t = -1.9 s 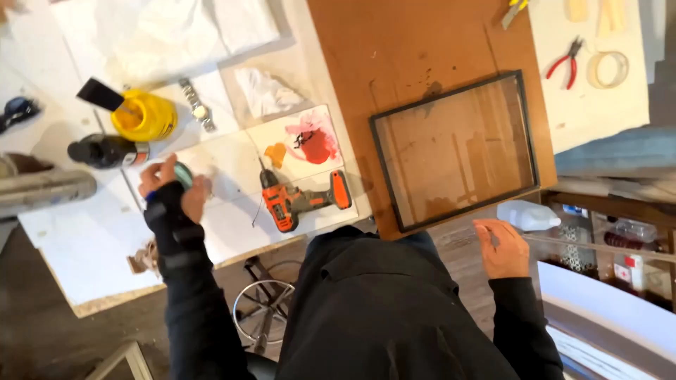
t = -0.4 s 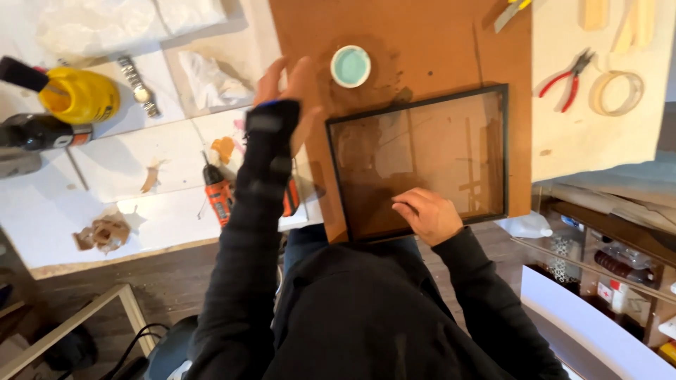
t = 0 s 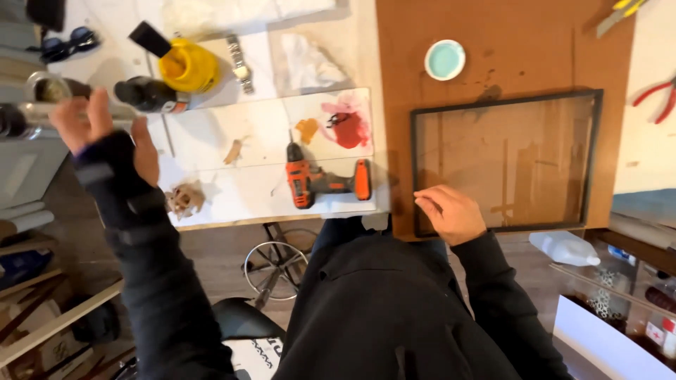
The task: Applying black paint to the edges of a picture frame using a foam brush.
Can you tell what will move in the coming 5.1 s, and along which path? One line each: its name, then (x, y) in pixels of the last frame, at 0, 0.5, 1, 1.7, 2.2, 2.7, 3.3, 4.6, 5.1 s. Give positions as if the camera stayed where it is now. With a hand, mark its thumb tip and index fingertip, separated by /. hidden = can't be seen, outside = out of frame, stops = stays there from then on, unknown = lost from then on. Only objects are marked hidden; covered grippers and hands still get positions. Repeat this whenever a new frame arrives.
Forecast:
photo with white mat and cardboard backing: hidden hidden outside outside outside outside (569, 115) (601, 362) (619, 364)
left hand: (144, 128)/(103, 94) (184, 111)/(155, 78) outside outside outside outside (432, 140)/(438, 127) outside outside
right hand: (419, 201)/(419, 195) (394, 209)/(395, 205) outside outside unknown

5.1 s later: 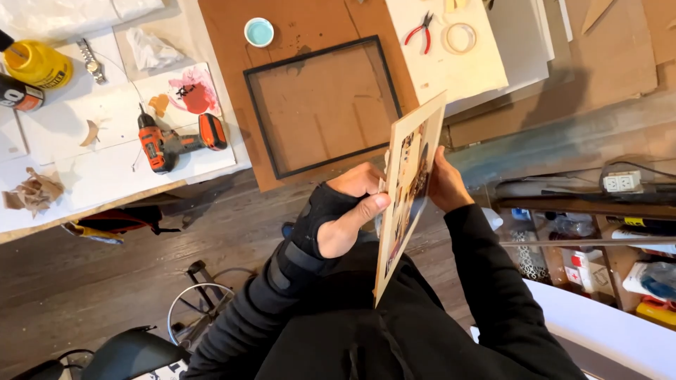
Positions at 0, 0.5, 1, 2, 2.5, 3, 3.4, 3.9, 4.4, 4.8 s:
photo with white mat and cardboard backing: (408, 192) (400, 192) (401, 194) (385, 207) (442, 188) (442, 190) (421, 194) (344, 149) (349, 142) (371, 150)
scrap of brown paper tape: (381, 190) (371, 190) (361, 201) (348, 218) (303, 232) (152, 221) (33, 212) hidden hidden hidden
left hand: (382, 196)/(383, 203) (370, 200)/(367, 185) (348, 169)/(357, 174) (340, 184)/(344, 197) (304, 228)/(303, 228) (158, 283)/(164, 285) (17, 218)/(7, 214) (239, 158)/(254, 148) (257, 168)/(261, 165) (270, 174)/(273, 166)
right hand: (443, 146)/(413, 147) (429, 137)/(403, 143) (457, 131)/(420, 147) (427, 156)/(396, 166) (469, 145)/(445, 152) (473, 175)/(453, 182) (453, 176)/(427, 175) (436, 145)/(420, 143) (448, 120)/(437, 120) (467, 103)/(453, 106)

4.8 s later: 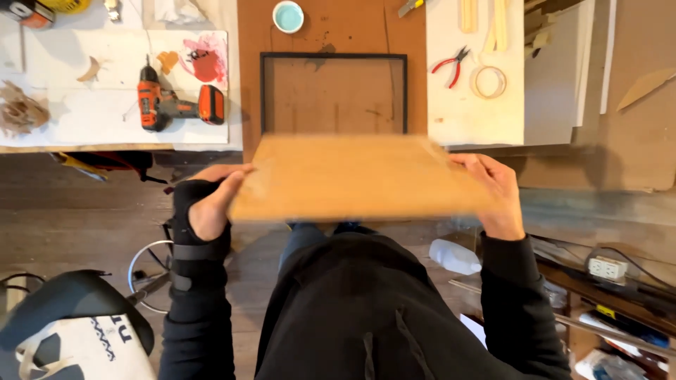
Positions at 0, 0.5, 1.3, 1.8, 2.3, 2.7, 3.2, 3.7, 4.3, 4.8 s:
photo with white mat and cardboard backing: (354, 179) (357, 147) (341, 149) (342, 144) (335, 151) (315, 150) (310, 62) outside outside hidden
left hand: (240, 174)/(247, 167) (254, 166)/(256, 148) (236, 161)/(237, 158) (236, 166)/(241, 147) (245, 169)/(255, 157) (221, 161)/(233, 151) (212, 83)/(219, 72) (205, 146)/(203, 134) (254, 153)/(255, 149) (235, 100)/(240, 95)
right hand: (469, 161)/(454, 159) (458, 157)/(457, 147) (448, 159)/(445, 151) (445, 156)/(439, 144) (446, 152)/(433, 144) (430, 158)/(402, 155) (335, 136)/(338, 123) outside outside (336, 53)/(329, 55)

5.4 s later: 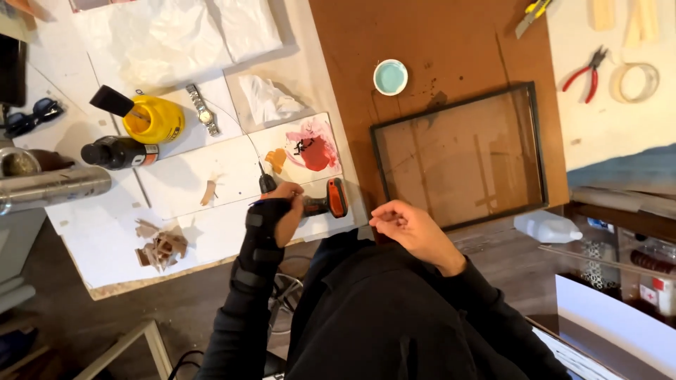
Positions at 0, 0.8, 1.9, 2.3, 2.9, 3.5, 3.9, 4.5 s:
black paint bottle: (121, 153) (121, 153) (117, 152) (282, 188) (436, 117) (497, 29) outside outside
black bottle cap: (91, 154) (91, 154) (87, 153) (258, 183) (395, 94) (521, 11) outside outside
left hand: (299, 197)/(300, 189) (294, 194)/(293, 190) (141, 156)/(106, 144) (303, 205)/(285, 161) (442, 113)/(423, 93) (494, 95)/(456, 43) (416, 186)/(381, 164) (429, 184)/(397, 161)
right hand: (381, 221)/(374, 214) (372, 237)/(368, 225) (361, 250)/(359, 238) (328, 222)/(332, 168) (410, 124)/(423, 86) (461, 69)/(477, 13) (492, 6)/outside (485, 15)/outside

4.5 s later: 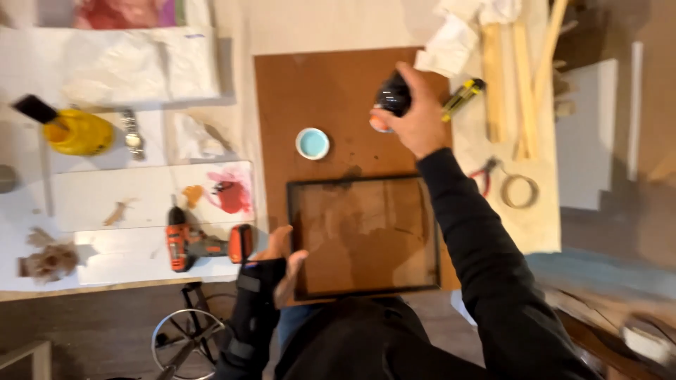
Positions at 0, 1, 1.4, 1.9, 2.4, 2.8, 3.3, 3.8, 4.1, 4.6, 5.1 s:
black paint bottle: (391, 100) (386, 131) (418, 102) (393, 106) (371, 139) (374, 122) (369, 107) (365, 110) stops
black bottle cap: (398, 87) (395, 118) (435, 91) (406, 97) hidden hidden hidden hidden hidden hidden hidden
left hand: (307, 254)/(284, 227) (322, 251)/(302, 221) (321, 250)/(302, 222) (326, 234)/(314, 205) (365, 143)/(376, 122) (378, 131)/(376, 103) (374, 107)/(361, 89) (362, 117)/(361, 91) (371, 103)/(349, 94) (378, 112)/(352, 94) (364, 123)/(363, 93)
right hand: (376, 114)/(408, 64) (383, 131)/(411, 87) (390, 120)/(426, 72) (388, 115)/(446, 69) (360, 154)/(363, 111) (357, 143)/(365, 111) (346, 119)/(363, 86) (348, 125)/(358, 89) (351, 114)/(365, 87) (352, 127)/(365, 93) (354, 125)/(366, 92)

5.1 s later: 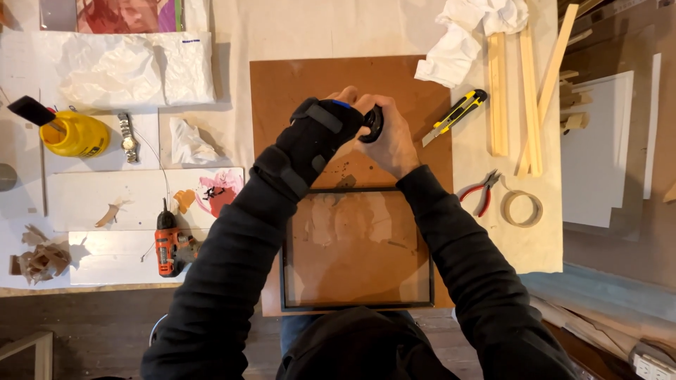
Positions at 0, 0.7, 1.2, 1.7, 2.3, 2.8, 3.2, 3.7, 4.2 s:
small white cup with light blue inside: (305, 154) (305, 154) (305, 154) (303, 140) (301, 128) (294, 132) stops
black paint bottle: (371, 123) (370, 122) (380, 133) (390, 133) (410, 139) (383, 140) (372, 138) (372, 140) (371, 125)
black bottle cap: hidden (348, 107) (298, 127) (340, 131) (348, 138) stops
left hand: (371, 132)/(371, 101) (356, 125)/(345, 100) (301, 136)/(294, 111) (338, 145)/(338, 117) (309, 147)/(301, 106) (320, 287)/(325, 266) (333, 308)/(330, 290) stops
right hand: (360, 133)/(374, 100) (351, 137)/(374, 101) (362, 146)/(384, 113) (369, 148)/(392, 114) (394, 156)/(412, 123) (374, 158)/(386, 122) (367, 159)/(375, 124) (367, 162)/(375, 129) (355, 148)/(368, 107)

